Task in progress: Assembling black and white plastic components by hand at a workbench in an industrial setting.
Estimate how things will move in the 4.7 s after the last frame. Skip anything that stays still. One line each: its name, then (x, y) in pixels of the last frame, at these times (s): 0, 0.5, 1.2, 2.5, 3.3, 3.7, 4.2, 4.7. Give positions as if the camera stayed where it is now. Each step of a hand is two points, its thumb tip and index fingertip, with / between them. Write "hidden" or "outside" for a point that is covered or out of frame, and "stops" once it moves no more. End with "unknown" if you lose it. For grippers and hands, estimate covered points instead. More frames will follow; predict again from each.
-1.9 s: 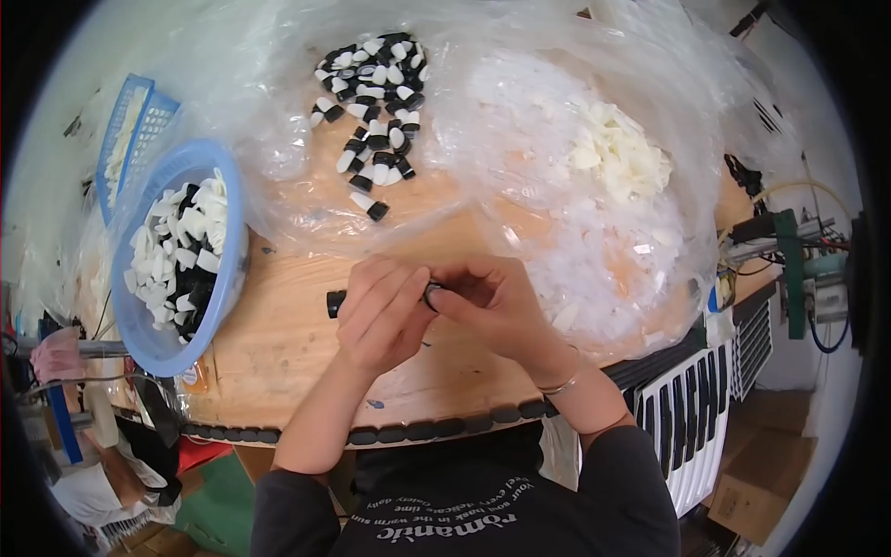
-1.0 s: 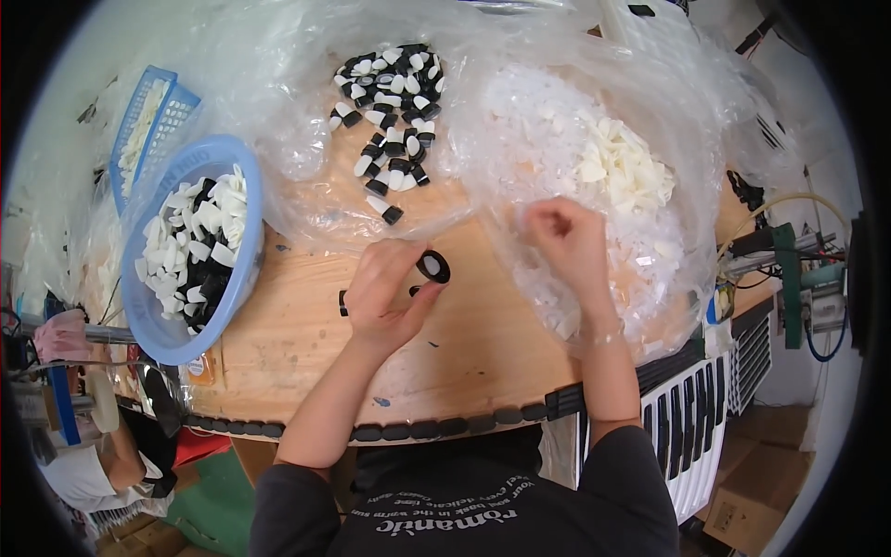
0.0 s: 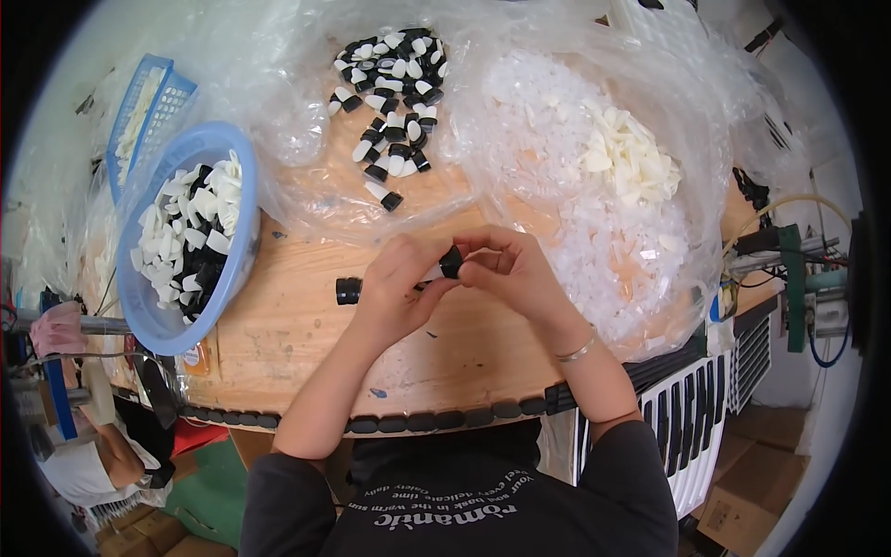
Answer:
black oval plastic cap: (451, 260) (463, 245) hidden hidden hidden hidden hidden hidden
black oval plastic cap: (419, 285) (419, 285) (437, 270) (415, 243) (424, 254) (424, 250) (441, 260) (441, 263)
white plastic tip: (433, 273) (440, 250) hidden hidden hidden hidden hidden hidden
white plastic tip: hidden hidden hidden hidden hidden (606, 193) (466, 249) (465, 270)
left hand: (451, 280)/(450, 244) (416, 249)/(418, 248) (429, 282)/(442, 263) (408, 243)/(421, 221) (420, 254)/(426, 228) (423, 256)/(426, 226) (439, 274)/(436, 231) (442, 275)/(444, 242)
right hand: (461, 265)/(455, 247) (464, 250)/(460, 240) (553, 245)/(550, 237) (595, 177)/(590, 171) (621, 166)/(621, 164) (607, 192)/(607, 188) (468, 259)/(472, 239) (454, 278)/(449, 257)

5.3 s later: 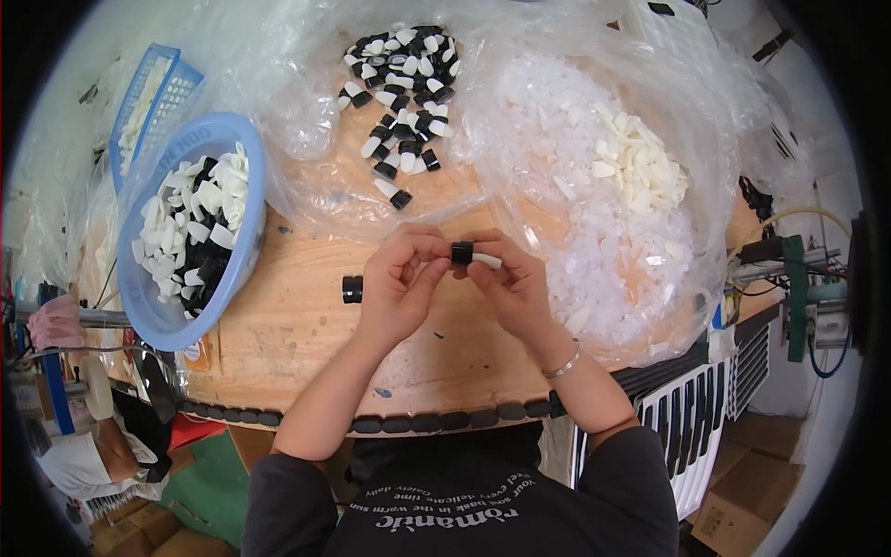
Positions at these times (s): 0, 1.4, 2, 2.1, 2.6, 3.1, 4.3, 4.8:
black oval plastic cap: (461, 252) (472, 270) (466, 284) (465, 282) (467, 283) (463, 270) (447, 253) (458, 267)
white plastic tip: (486, 260) (484, 269) (470, 283) (469, 281) (471, 282) hidden hidden hidden
translucent plastic insert: hidden hidden hidden hidden hidden hidden (552, 227) (466, 267)
left hand: (446, 265)/(447, 253) (452, 280)/(457, 267) (441, 287)/(457, 271) (444, 287)/(458, 270) (442, 288)/(456, 273) (461, 283)/(462, 260) (450, 270)/(444, 233) (462, 276)/(450, 246)
right hand: (468, 269)/(458, 247) (477, 285)/(488, 267) (476, 298)/(479, 283) (475, 296)/(478, 284) (476, 299)/(477, 285) (475, 285)/(477, 267) (561, 238)/(560, 228) (482, 267)/(498, 263)

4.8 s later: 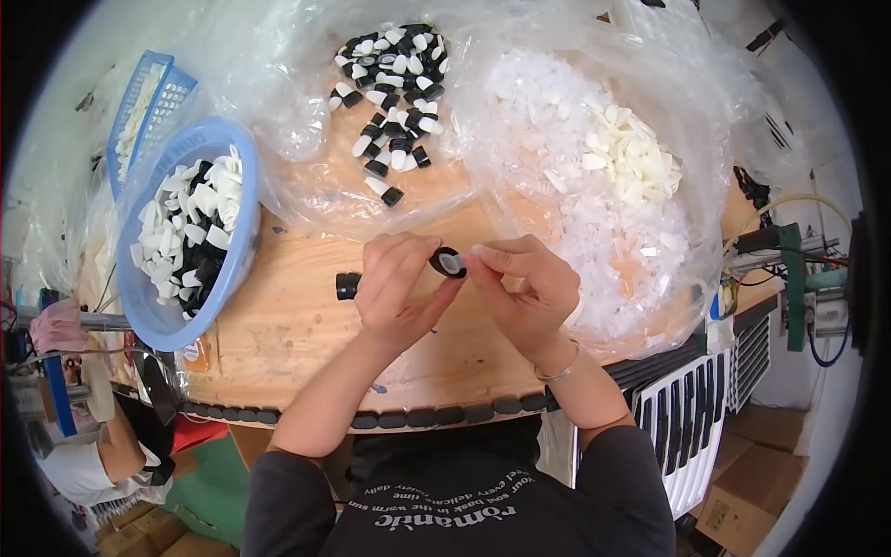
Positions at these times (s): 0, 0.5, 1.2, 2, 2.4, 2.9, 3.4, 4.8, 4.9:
black oval plastic cap: (447, 262) (443, 268) (449, 276) (400, 239) (425, 247) (452, 266) (459, 261) hidden hidden
translucent plastic insert: (454, 262) (446, 269) (451, 276) (400, 239) (425, 247) hidden hidden hidden hidden
left hand: (452, 271)/(438, 241) (447, 282)/(434, 248) (454, 282)/(447, 253) (408, 250)/(388, 220) (425, 260)/(415, 229) (457, 279)/(451, 246) (461, 281)/(460, 240) (387, 271)/(373, 253) (381, 272)/(373, 257)
right hand: (470, 261)/(485, 257) (464, 281)/(472, 267) (451, 280)/(441, 259) (548, 178)/(541, 174) (542, 188)/(540, 184) (464, 264)/(465, 249) (460, 265)/(456, 241) (618, 275)/(622, 267) (598, 279)/(601, 273)

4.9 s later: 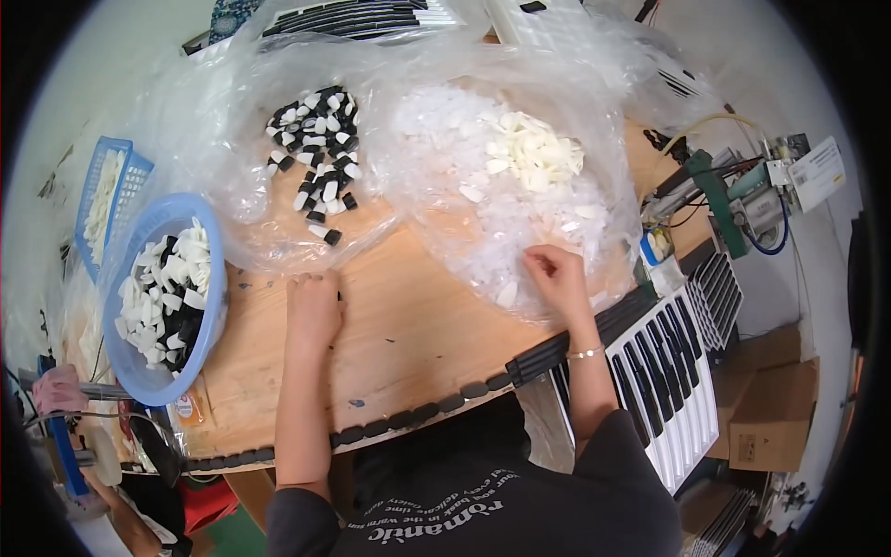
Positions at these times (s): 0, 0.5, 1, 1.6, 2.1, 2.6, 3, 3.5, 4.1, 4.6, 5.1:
black oval plastic cap: (338, 295) (363, 265) (366, 271) (377, 262) (376, 271) (377, 263) (377, 266) (376, 275) (377, 282) (375, 293) (370, 293)
white plastic tip: hidden hidden (368, 269) (396, 260) (394, 272) (393, 256) (372, 270) (385, 275) (384, 280) (377, 294) (373, 294)
left hand: (340, 302)/(331, 290) (369, 274)/(366, 258) (374, 282)/(366, 259) (375, 280)/(366, 262) (365, 284)/(366, 277) (368, 279)/(365, 273) (356, 273)/(360, 273) (368, 285)/(365, 276) (366, 295)/(367, 285) stops
right hand: (528, 260)/(531, 255) (482, 196)/(476, 183) (394, 267)/(382, 257) (384, 278)/(375, 271) (387, 277)/(374, 268) (387, 271)/(384, 240) (387, 277)/(378, 255) (390, 285)/(389, 260) (391, 293)/(385, 274) (393, 300)/(384, 287) (390, 303)/(382, 288)

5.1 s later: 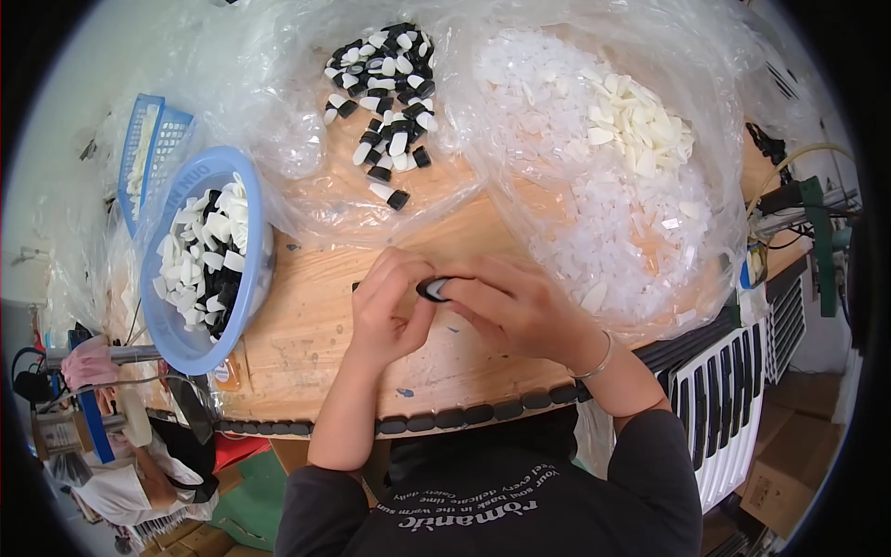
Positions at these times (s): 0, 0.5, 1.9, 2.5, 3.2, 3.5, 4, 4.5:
black oval plastic cap: (433, 288) (436, 281) (430, 261) (440, 256) (451, 264) (459, 268) (456, 280) (460, 292)
translucent plastic insert: hidden hidden (497, 220) (448, 257) (455, 265) (466, 270) (460, 281) (462, 294)
left hand: (426, 289)/(432, 273) (428, 282)/(431, 269) (437, 275)/(421, 238) (441, 266)/(430, 238) (448, 276)/(436, 246) (436, 273)/(440, 256) (437, 284)/(440, 270) (437, 291)/(443, 279)
right hand: (455, 304)/(448, 289) (458, 295)/(452, 283) (504, 226)/(497, 219) (468, 264)/(477, 254) (457, 278)/(449, 237) (458, 284)/(450, 249) (455, 295)/(448, 262) (463, 312)/(453, 278)

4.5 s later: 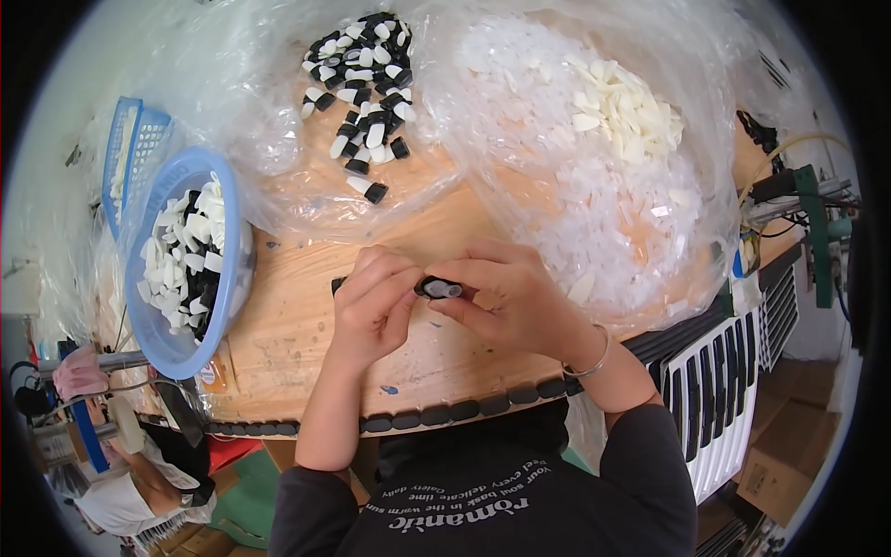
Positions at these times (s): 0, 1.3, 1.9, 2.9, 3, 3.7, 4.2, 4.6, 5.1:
black oval plastic cap: (439, 288) (429, 281) (364, 252) (396, 253) (400, 252) (435, 269) (431, 270) (435, 275) (432, 262)
translucent plastic insert: (441, 290) hidden (364, 252) (396, 253) (400, 252) hidden hidden hidden hidden
left hand: (416, 287)/(421, 275) (435, 286)/(425, 258) (374, 260)/(351, 234) (397, 267)/(380, 237) (403, 266)/(384, 236) (435, 286)/(424, 250) (436, 286)/(424, 249) (438, 286)/(427, 250) (437, 280)/(429, 243)
right hand: (443, 309)/(430, 274) (428, 285)/(427, 272) (564, 129)/(563, 128) (539, 175)/(540, 174) (539, 177)/(540, 177) (451, 257)/(449, 251) (445, 260)/(444, 253) (437, 279)/(435, 261) (441, 270)/(434, 248)

